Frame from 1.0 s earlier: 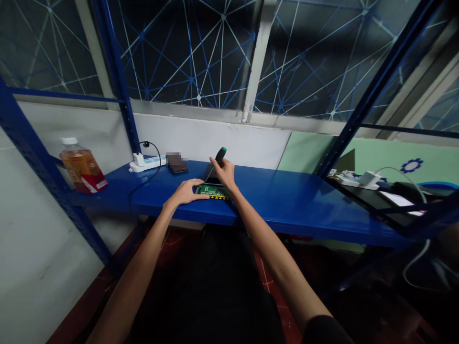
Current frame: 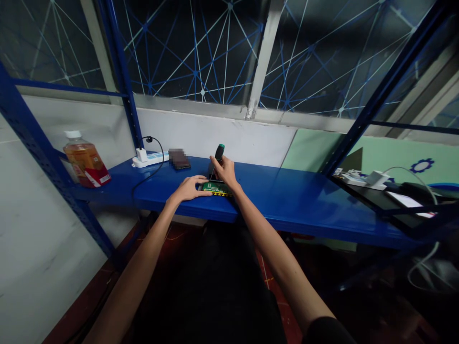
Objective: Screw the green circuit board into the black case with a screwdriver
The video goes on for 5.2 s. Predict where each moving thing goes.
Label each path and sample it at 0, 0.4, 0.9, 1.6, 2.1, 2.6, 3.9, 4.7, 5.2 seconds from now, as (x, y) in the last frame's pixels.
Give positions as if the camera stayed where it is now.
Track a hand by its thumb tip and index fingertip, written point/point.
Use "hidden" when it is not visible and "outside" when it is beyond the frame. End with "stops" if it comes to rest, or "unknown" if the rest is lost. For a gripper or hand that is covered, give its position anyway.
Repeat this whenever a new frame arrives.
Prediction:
left hand: (212, 194)/(210, 182) (213, 192)/(211, 183) (211, 177)/(212, 178) stops
right hand: (211, 156)/(216, 165) (206, 160)/(216, 167) (208, 160)/(211, 168) (205, 164)/(210, 172) stops

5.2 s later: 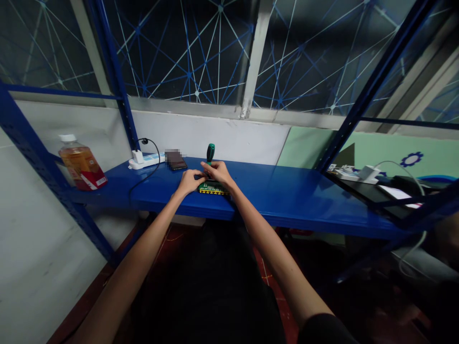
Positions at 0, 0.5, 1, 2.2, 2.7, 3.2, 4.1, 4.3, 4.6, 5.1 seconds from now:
green and black screwdriver: (210, 157) (210, 157) (211, 157) hidden (224, 156) (248, 166) (242, 186) (246, 187) (249, 184) (245, 184)
left hand: (206, 177)/(207, 177) (206, 177)/(207, 177) (206, 177)/(208, 177) (203, 178)/(206, 177) (204, 176)/(204, 177) (219, 174)/(219, 174) (210, 194)/(207, 182) stops

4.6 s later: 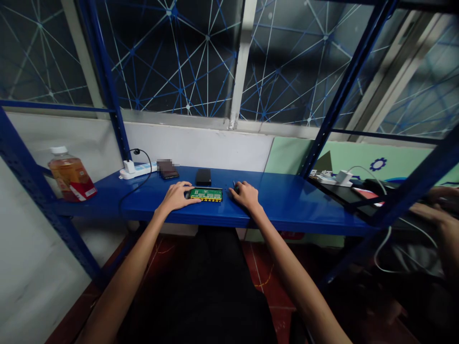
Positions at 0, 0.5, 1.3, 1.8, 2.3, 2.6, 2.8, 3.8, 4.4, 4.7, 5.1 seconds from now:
green circuit board with yellow ports: (206, 195) (206, 195) (206, 195) (206, 195) (208, 195) (212, 194) (213, 195) (216, 184) stops
left hand: (200, 200)/(196, 190) (200, 200)/(194, 190) (199, 198)/(194, 189) (199, 201)/(194, 185) (201, 200)/(197, 185) (208, 200)/(203, 183) (208, 199)/(202, 183) (203, 193)/(202, 182) stops
right hand: (231, 188)/(236, 188) (231, 192)/(232, 188) (229, 189)/(235, 186) (231, 185)/(239, 186) (218, 197)/(230, 196) (217, 200)/(231, 197) (218, 200)/(232, 198) (223, 191)/(233, 177) stops

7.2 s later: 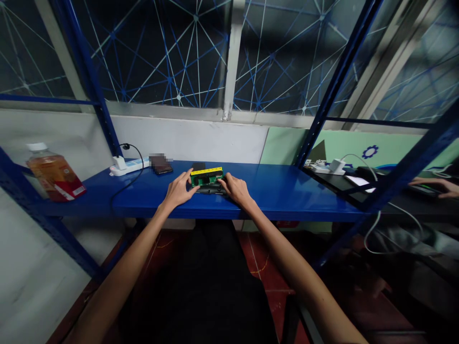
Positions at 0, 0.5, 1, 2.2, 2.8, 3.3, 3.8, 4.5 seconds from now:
green and black screwdriver: hidden hidden hidden hidden (232, 184) (232, 184) (236, 173) (230, 176)
green circuit board with yellow ports: (207, 177) (207, 176) (208, 178) (207, 188) (210, 188) (211, 188) (209, 188) (209, 191)
left hand: (198, 185)/(195, 168) (198, 186)/(195, 170) (197, 180)/(197, 172) (203, 193)/(203, 184) (205, 194)/(199, 178) (204, 192)/(204, 183) (204, 193)/(204, 183) (204, 197)/(204, 187)
right hand: (219, 180)/(225, 181) (219, 180)/(225, 181) (221, 180)/(225, 180) (214, 192)/(224, 189) (227, 179)/(233, 178) (231, 184)/(234, 184) (233, 174)/(236, 173) (226, 175)/(228, 173)

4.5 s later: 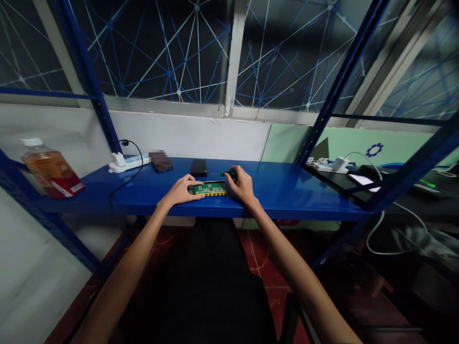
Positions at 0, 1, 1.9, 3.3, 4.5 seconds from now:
green and black screwdriver: (231, 174) (230, 173) (233, 172) (232, 173) (218, 155)
left hand: (204, 195)/(204, 184) (203, 192)/(203, 181) (208, 178)/(206, 175) (204, 178)/(206, 179) (210, 182)/(210, 183)
right hand: (227, 173)/(229, 171) (226, 174)/(229, 172) (233, 170)/(235, 172) (232, 172)/(235, 173) (216, 153)/(221, 143)

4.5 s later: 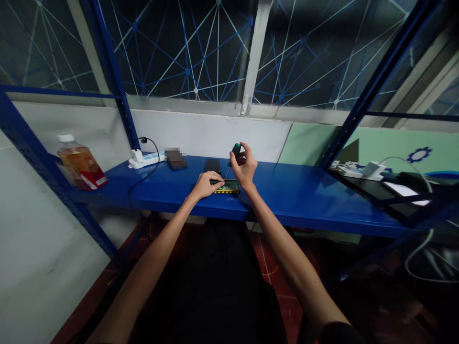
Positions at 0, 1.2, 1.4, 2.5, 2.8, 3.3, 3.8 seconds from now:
green and black screwdriver: (235, 155) (226, 156) (229, 158) (226, 157) stops
left hand: (224, 182)/(225, 183) (224, 189)/(224, 181) (222, 194)/(222, 180) stops
right hand: (232, 153)/(238, 142) (224, 156)/(227, 142) (224, 157)/(226, 144) (221, 153)/(223, 144) (223, 153)/(222, 143) (219, 154)/(222, 145) (218, 155)/(222, 146)

